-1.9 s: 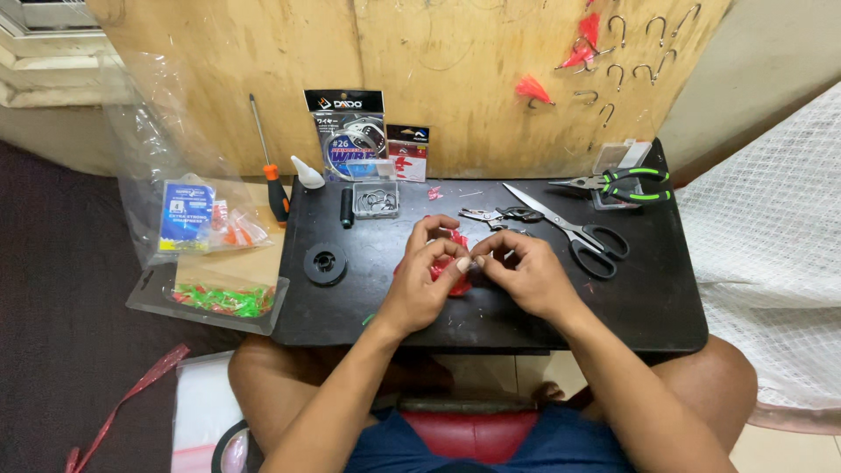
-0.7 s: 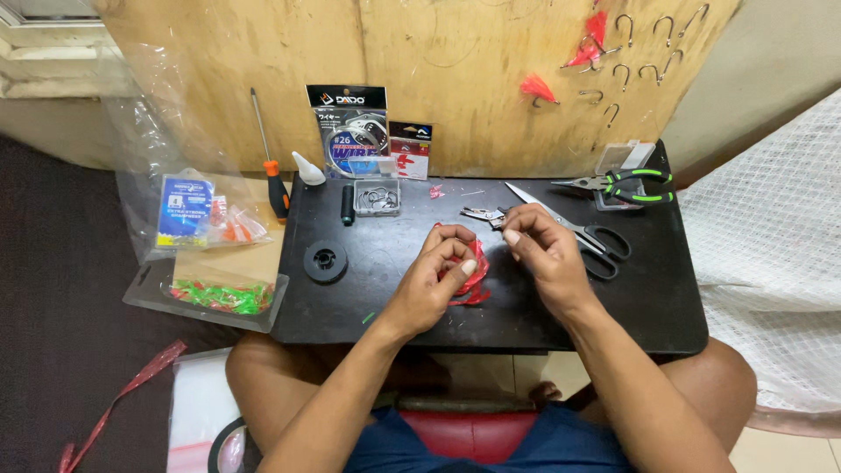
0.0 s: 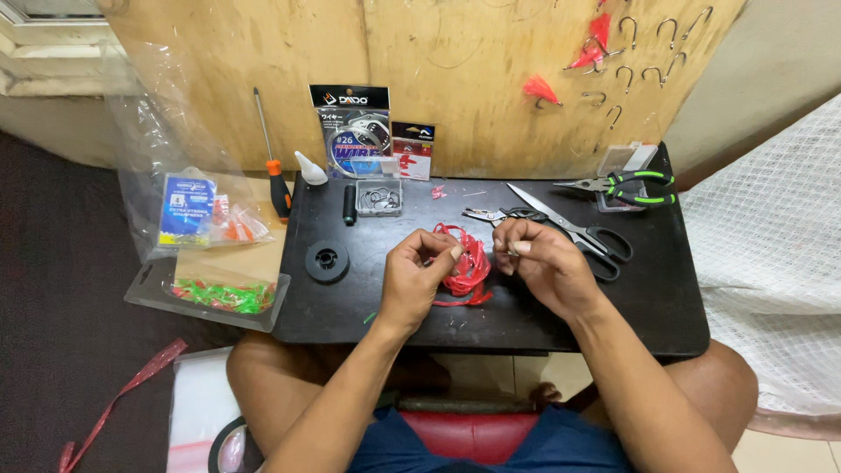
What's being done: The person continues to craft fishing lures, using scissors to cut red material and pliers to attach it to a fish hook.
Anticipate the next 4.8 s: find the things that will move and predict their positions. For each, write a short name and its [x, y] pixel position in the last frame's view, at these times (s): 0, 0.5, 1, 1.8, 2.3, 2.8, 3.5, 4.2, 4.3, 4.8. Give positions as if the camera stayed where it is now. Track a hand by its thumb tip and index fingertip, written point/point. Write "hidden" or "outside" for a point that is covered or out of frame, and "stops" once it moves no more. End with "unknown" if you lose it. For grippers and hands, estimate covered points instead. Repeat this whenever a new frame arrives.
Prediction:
small metal fish hook: [513, 250] [519, 245] hidden hidden [473, 260] [482, 254] hidden hidden hidden hidden
left hand: [457, 250]/[452, 251] [456, 254]/[455, 255] [448, 244]/[450, 244] [410, 206]/[412, 210] [432, 201]/[426, 208] [420, 197]/[415, 203] [406, 215]/[404, 215] [534, 214]/[522, 217] [536, 212]/[526, 213] [505, 243]/[517, 234]
right hand: [520, 247]/[513, 249] [535, 246]/[523, 245] [516, 241]/[510, 232] [465, 262]/[472, 273] [482, 263]/[496, 278] [491, 257]/[503, 273] [531, 233]/[524, 230] [568, 242]/[570, 218] [544, 244]/[544, 220] [550, 223]/[526, 230]

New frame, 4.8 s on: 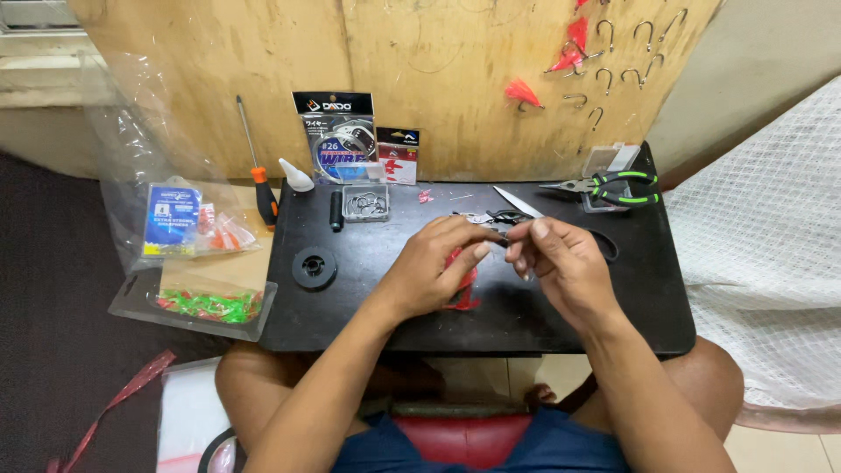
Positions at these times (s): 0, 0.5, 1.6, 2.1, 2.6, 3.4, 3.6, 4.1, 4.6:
left hand: [489, 245]/[502, 236] [478, 277]/[483, 267] [476, 267]/[479, 246] [444, 235]/[445, 239] [438, 230]/[446, 232] [428, 236]/[429, 241] [425, 230]/[428, 233] [484, 263]/[490, 261] [484, 258]/[482, 262]
right hand: [535, 224]/[511, 232] [531, 227]/[506, 237] [493, 259]/[487, 252] [486, 263]/[487, 260] [485, 275]/[488, 278] [497, 262]/[490, 262] [488, 271]/[484, 270] [504, 258]/[498, 259] [510, 313]/[488, 302]

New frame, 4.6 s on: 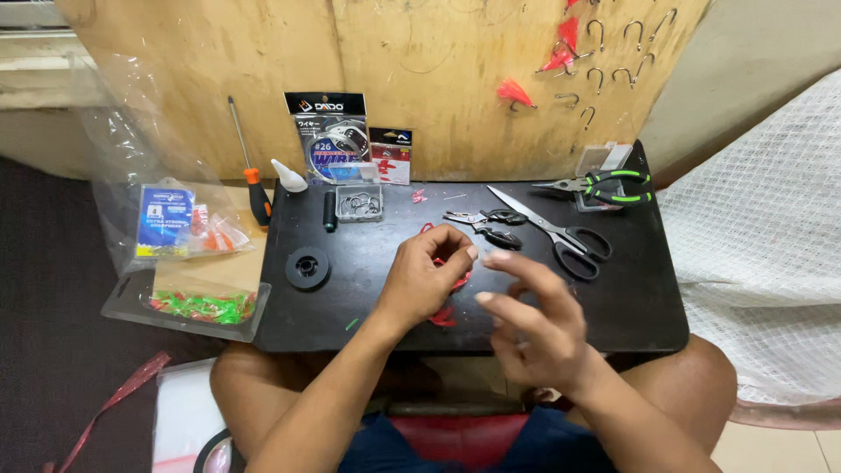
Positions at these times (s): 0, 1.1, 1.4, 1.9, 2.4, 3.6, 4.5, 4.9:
left hand: [475, 256]/[473, 260] [477, 255]/[477, 262] [479, 263]/[479, 266] [467, 267]/[469, 251] [468, 267]/[480, 254] [459, 263]/[460, 276] [458, 259]/[458, 270] [469, 265]/[477, 257]
right hand: [500, 311]/[477, 299] [482, 261]/[483, 254] [483, 257]/[482, 256] [486, 254]/[481, 253] [482, 252]/[481, 248] [466, 274]/[461, 273] [472, 270]/[463, 265] [481, 265]/[478, 266]

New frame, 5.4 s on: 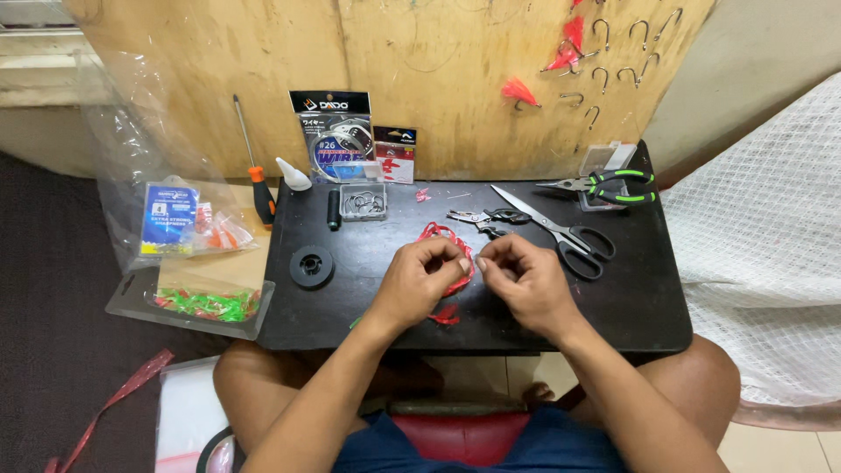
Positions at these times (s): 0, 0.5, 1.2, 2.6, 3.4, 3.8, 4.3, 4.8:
left hand: [466, 264]/[468, 270] [458, 261]/[462, 268] [459, 264]/[461, 270] [468, 266]/[460, 268] [465, 262]/[455, 262] [464, 256]/[451, 257] [463, 254]/[450, 255] [466, 257]/[458, 257]
right hand: [479, 265]/[481, 262] [464, 281]/[465, 275] [476, 267]/[474, 256] [475, 262]/[472, 258] [475, 256]/[489, 242] [468, 259]/[470, 250] [476, 258]/[469, 258] [470, 254]/[468, 250]

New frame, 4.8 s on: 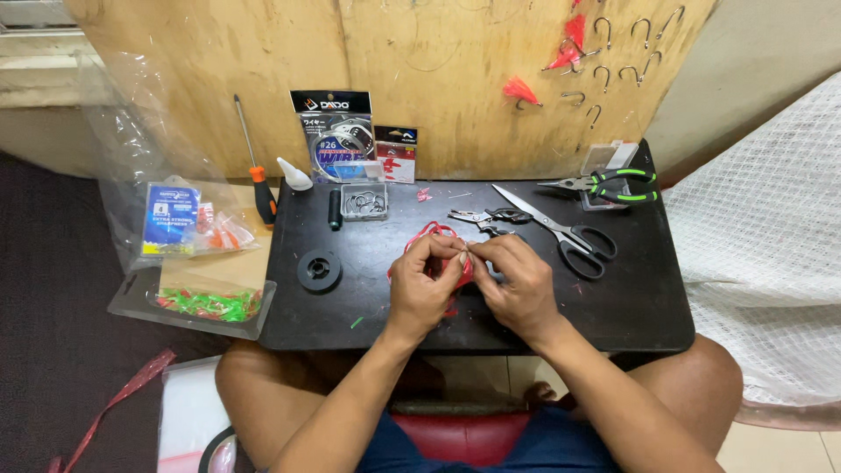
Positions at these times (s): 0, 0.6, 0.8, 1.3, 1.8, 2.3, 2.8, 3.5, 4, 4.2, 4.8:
small metal fish hook: [465, 250] [477, 260] [474, 261] [470, 258] [468, 265] [458, 268] [450, 258] [431, 247] [440, 255] [451, 266] hidden
left hand: [466, 256]/[459, 257] [467, 258]/[459, 257] [470, 261]/[464, 259] [465, 265]/[462, 260] [459, 271]/[461, 262] [448, 274]/[450, 268] [444, 263]/[445, 257] [428, 251]/[428, 244] [433, 259]/[432, 255] [444, 268]/[437, 267] [433, 260]/[421, 274]
right hand: [470, 253]/[468, 249] [486, 257]/[486, 255] [497, 243]/[496, 240] [494, 236]/[494, 234] [487, 245]/[488, 244] [486, 252]/[480, 238] [485, 271]/[478, 267] [468, 285]/[463, 253] [482, 265]/[476, 267] [499, 261]/[492, 266] [549, 262]/[544, 270]

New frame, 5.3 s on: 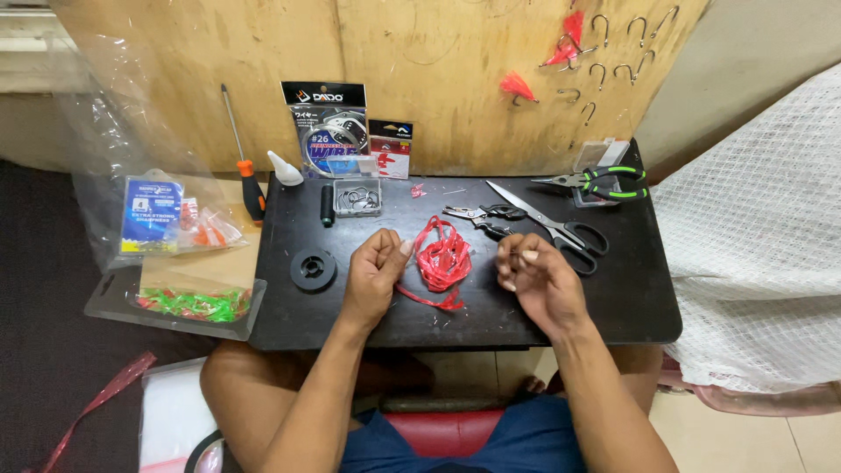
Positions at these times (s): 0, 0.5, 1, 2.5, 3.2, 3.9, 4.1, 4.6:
small metal fish hook: hidden hidden hidden hidden [417, 257] [383, 245] [375, 230] [392, 230]
left hand: [409, 243]/[391, 266] [403, 250]/[411, 266] [438, 264]/[443, 264] [429, 253]/[402, 275] [407, 249]/[420, 252] [352, 230]/[368, 232] [351, 229]/[368, 231] [388, 229]/[393, 227]
right hand: [525, 257]/[527, 265] [494, 251]/[494, 261] [481, 266]/[478, 244] [497, 260]/[510, 278] [525, 237]/[522, 254] [522, 243]/[523, 257] [525, 242]/[521, 255] [593, 216]/[583, 241]

